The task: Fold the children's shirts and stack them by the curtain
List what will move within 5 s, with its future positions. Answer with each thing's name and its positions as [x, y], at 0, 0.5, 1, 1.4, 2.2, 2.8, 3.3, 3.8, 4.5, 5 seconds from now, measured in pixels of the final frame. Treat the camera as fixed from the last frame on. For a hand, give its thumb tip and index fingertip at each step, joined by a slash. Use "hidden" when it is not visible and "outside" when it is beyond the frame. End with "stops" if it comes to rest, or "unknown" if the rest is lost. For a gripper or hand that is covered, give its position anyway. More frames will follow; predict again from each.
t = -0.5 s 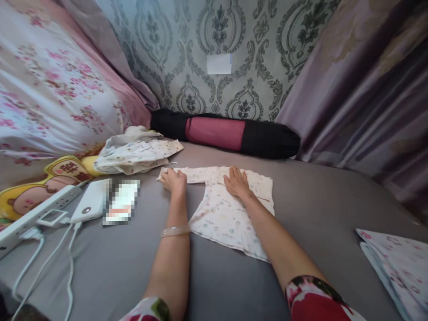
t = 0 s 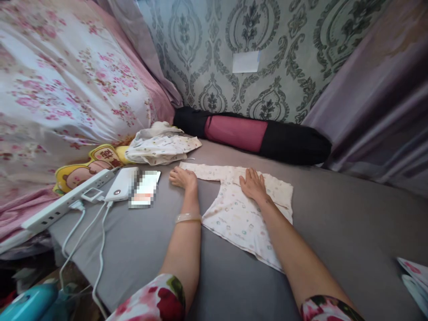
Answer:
left hand: [186, 171]/[180, 169] [186, 172]/[180, 169] [188, 153]/[186, 152] [206, 146]/[205, 145] [262, 176]/[262, 176] [243, 176]/[248, 169] [229, 182]/[237, 173] [237, 179]/[243, 171] [249, 183]/[246, 176] [246, 179]/[239, 171]
right hand: [241, 177]/[247, 170] [236, 176]/[236, 170] [223, 178]/[229, 172] [219, 175]/[229, 169] [283, 179]/[262, 180] [270, 184]/[270, 181] [277, 188]/[273, 184] [287, 189]/[284, 183] [254, 187]/[255, 179] [268, 189]/[274, 182]

